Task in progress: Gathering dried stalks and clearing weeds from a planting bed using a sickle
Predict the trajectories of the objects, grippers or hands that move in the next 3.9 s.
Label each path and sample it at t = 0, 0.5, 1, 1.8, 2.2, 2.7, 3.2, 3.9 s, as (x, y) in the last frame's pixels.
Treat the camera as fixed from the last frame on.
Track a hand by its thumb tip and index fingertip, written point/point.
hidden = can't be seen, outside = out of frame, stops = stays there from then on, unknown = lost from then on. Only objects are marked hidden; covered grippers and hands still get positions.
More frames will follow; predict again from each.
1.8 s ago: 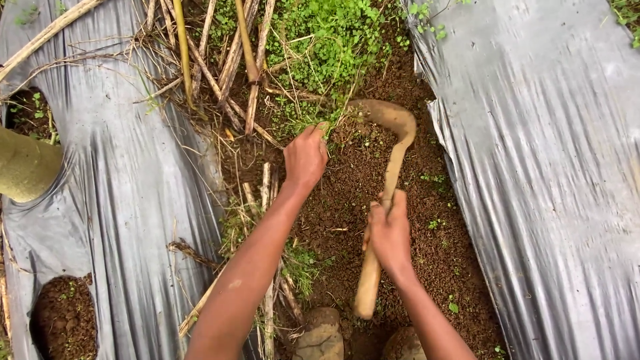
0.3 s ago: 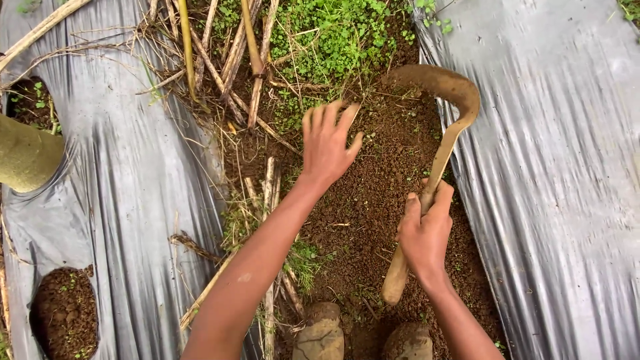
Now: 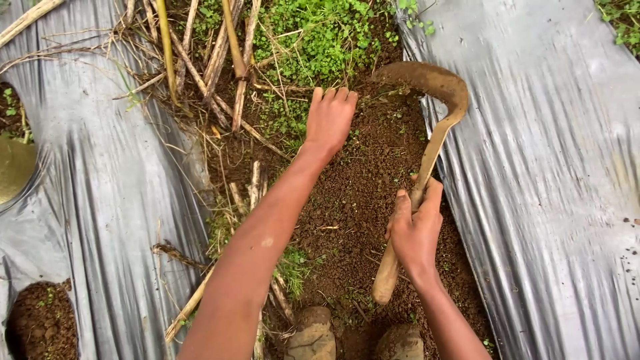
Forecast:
sickle with wooden handle: (428, 162) (388, 188) (383, 208) (378, 180) (361, 179) (366, 193) (367, 163) (350, 156)
left hand: (350, 106)/(354, 98) (336, 139)/(340, 135) (343, 154)/(336, 136) (308, 144)/(294, 127) (305, 150)/(295, 137) (310, 166)/(299, 157) (290, 126)/(276, 126) (284, 135)/(287, 133)
right hand: (405, 197)/(411, 179) (371, 220)/(372, 206) (365, 241)/(365, 235) (366, 208)/(367, 196) (351, 208)/(353, 196) (362, 221)/(363, 210) (359, 188)/(361, 174) (346, 184)/(344, 174)

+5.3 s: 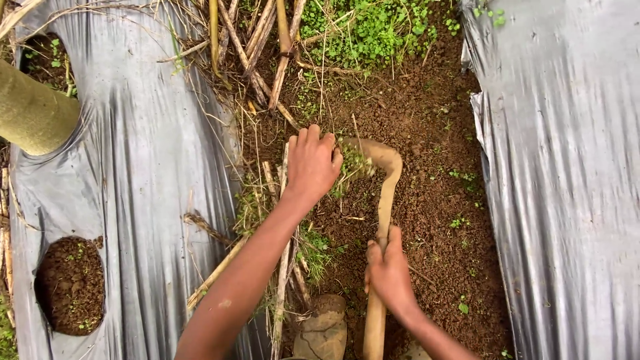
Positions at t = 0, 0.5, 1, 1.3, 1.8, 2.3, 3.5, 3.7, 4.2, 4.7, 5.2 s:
sickle with wooden handle: (385, 215) (377, 219) (448, 182) (448, 184) (439, 186) (383, 222) (390, 214) (404, 197) (391, 211) (388, 219) (370, 230)
left hand: (338, 155)/(329, 138) (325, 183)/(335, 177) (357, 149)/(339, 137) (342, 144)/(340, 141) (323, 163)/(327, 152) (325, 178)/(335, 172) (314, 177)/(327, 163) (313, 177)/(319, 169) (313, 190)/(324, 164) (335, 190)/(341, 160) (349, 210)/(360, 177)
right hand: (371, 245)/(374, 241) (368, 255)/(367, 241) (425, 216)/(428, 199) (428, 215)/(432, 198) (417, 214)/(422, 207) (377, 258)/(375, 250) (386, 250)/(385, 235) (394, 229)/(394, 214) (388, 245)/(387, 232) (381, 254)/(380, 249) (363, 258)/(362, 255)

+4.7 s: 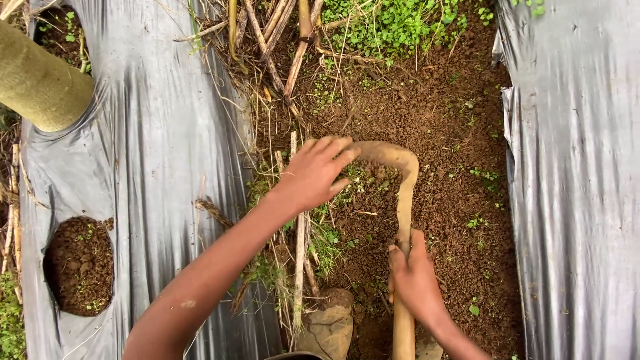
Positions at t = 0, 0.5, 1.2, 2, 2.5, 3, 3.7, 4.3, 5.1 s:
sickle with wooden handle: (404, 215) (385, 225) (516, 153) (442, 147) (435, 142) (400, 117) (371, 152) (448, 69) (392, 108)
long yellow-brown dried stalk: (305, 20) (305, 20) (305, 20) (305, 20) outside outside (236, 10) (239, 5) (255, 27)
left hand: (350, 182)/(358, 152) (363, 203)/(377, 170) (312, 181)/(333, 174) (313, 9)/(296, 8) (311, 31)/(307, 27) (258, 116)/(264, 116) (240, 153)/(234, 139) (254, 151)/(250, 143) (264, 156)/(259, 146)
right hand: (395, 250)/(394, 245) (376, 253)/(375, 250) (502, 185)/(508, 161) (437, 176)/(429, 166) (439, 182)/(432, 158) (394, 162)/(397, 124) (379, 184)/(372, 174) (402, 128)/(401, 108) (388, 158)/(381, 148)

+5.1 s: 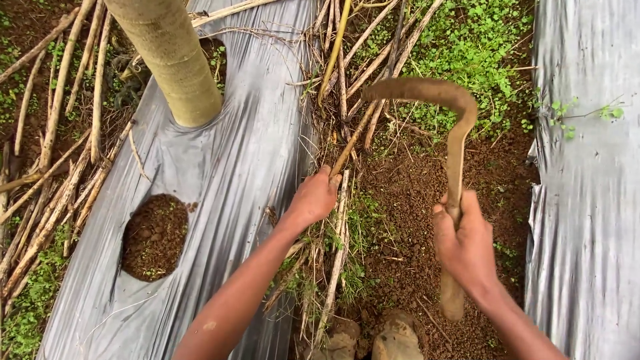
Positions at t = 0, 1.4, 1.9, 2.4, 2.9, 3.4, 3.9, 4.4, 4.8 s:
sickle with wooden handle: (454, 178) (485, 164) (466, 182) (446, 204) (477, 203) (478, 208) (493, 212) (454, 189) (445, 193)
long yellow-brown dried stalk: (374, 100) (366, 90) (375, 88) (399, 104) (399, 104) (399, 104) (394, 96) (369, 132) (359, 136)
left hand: (341, 187)/(332, 177) (335, 166)/(346, 177) (335, 176)/(331, 172) (341, 188)/(339, 183) (325, 221)/(319, 226) (396, 170)/(396, 168) (387, 153)/(379, 144) (340, 170)/(350, 172) (334, 170)/(344, 171)
right hand: (443, 214)/(438, 205) (462, 194)/(459, 187) (456, 212)/(450, 208) (437, 225)/(431, 226) (462, 223)/(459, 221) (468, 225)/(463, 224) (478, 236)/(474, 231) (444, 218)/(439, 209) (437, 220)/(431, 213)

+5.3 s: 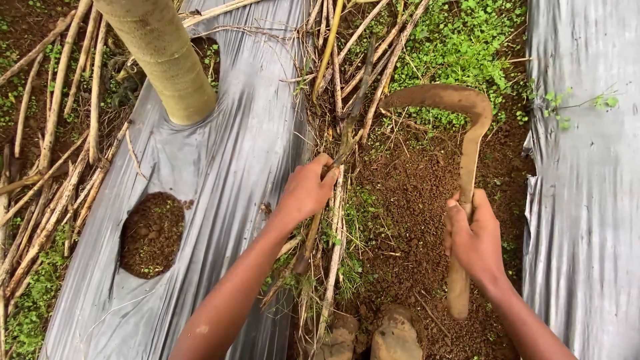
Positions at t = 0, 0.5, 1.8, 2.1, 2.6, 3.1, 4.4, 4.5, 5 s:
sickle with wooden handle: (467, 180) (455, 168) (452, 183) (463, 181) (481, 179) (444, 192) (468, 184) (468, 186) (438, 189)
long yellow-brown dried stalk: (348, 135) (344, 133) (368, 99) (365, 102) (343, 140) (342, 227) (355, 236) stops
long pale dried stalk: (392, 60) (392, 60) (392, 60) (392, 60) (392, 60) (392, 60) (400, 55) (397, 62) (390, 84)
left hand: (335, 182)/(335, 174) (308, 177)/(316, 164) (369, 129)/(349, 110) (367, 133)/(357, 113) (342, 167)/(342, 149) (314, 258)/(319, 226) (372, 137)/(370, 135) (363, 143)/(364, 141) (339, 170)/(351, 174)
right hand: (453, 205)/(448, 204) (440, 199)/(438, 196) (442, 202)/(435, 204) (452, 202)/(446, 202) (468, 199)/(461, 198) (435, 212)/(431, 215) (457, 210)/(450, 203) (456, 214)/(452, 207) (434, 214)/(429, 209)

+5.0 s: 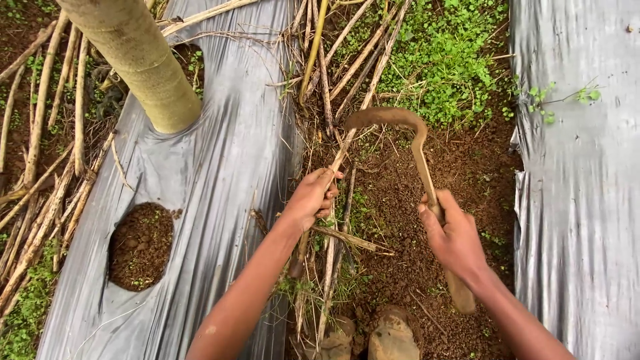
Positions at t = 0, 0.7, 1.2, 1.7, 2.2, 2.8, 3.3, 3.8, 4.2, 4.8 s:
sickle with wooden handle: (428, 188) (453, 190) (490, 181) (495, 185) (464, 181) (440, 200) (457, 198) (448, 209) (461, 194) (465, 205)
long pale dried stalk: (373, 85) (393, 93) (401, 93) (412, 68) (380, 79) (352, 96) (351, 100) (350, 132) (352, 96) (315, 132)
left hand: (329, 173)/(341, 175) (326, 187)/(330, 182) (353, 155)/(360, 143) (381, 131)/(373, 124) (343, 138)/(353, 141) (340, 153)/(346, 152) (347, 159)/(351, 148) (316, 192)/(319, 177) (328, 161)/(332, 155) (323, 144)/(320, 141)
right hand: (425, 213)/(420, 208) (443, 216)/(436, 214) (472, 202)/(467, 199) (478, 208)/(473, 205) (447, 212)/(443, 207) (438, 229)/(431, 226) (440, 226)/(440, 229) (436, 233)/(436, 236) (442, 220)/(444, 223) (451, 232)/(450, 235)

